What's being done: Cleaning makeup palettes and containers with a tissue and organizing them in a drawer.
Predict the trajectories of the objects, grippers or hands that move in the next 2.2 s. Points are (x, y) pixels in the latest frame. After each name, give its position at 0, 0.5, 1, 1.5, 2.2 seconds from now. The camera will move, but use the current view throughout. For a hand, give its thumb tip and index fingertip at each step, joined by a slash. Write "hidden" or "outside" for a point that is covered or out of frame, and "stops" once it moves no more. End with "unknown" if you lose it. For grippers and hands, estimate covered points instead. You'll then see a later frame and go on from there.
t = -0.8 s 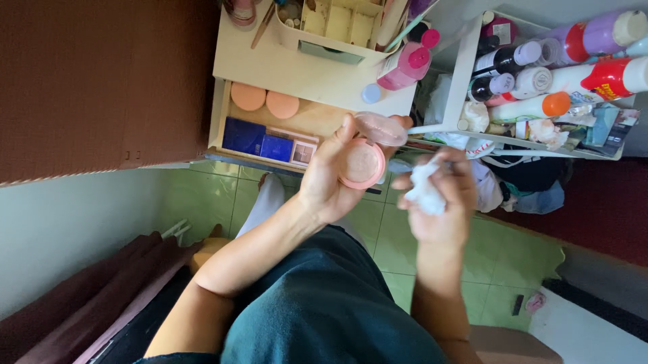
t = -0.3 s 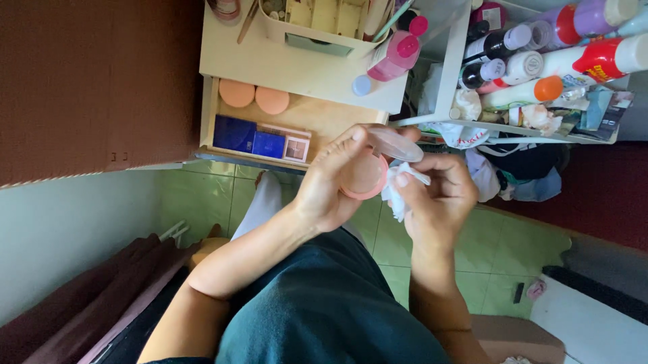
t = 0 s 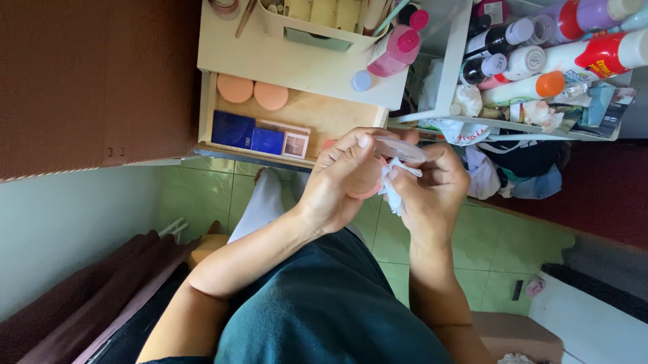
round pink compact with clear lid: (366, 175) (367, 168) (371, 168) (370, 162) (379, 192)
crumpled white tissue: (395, 185) (385, 190) (389, 181) (374, 204) (431, 230)
left hand: (368, 137)/(390, 135) (362, 131)/(386, 124) (363, 135)/(383, 128) (365, 119)/(384, 119) (380, 137)/(429, 147)
right hand: (389, 164)/(408, 163) (379, 181)/(395, 180) (385, 172)/(400, 176) (374, 191)/(392, 192) (431, 224)/(441, 220)

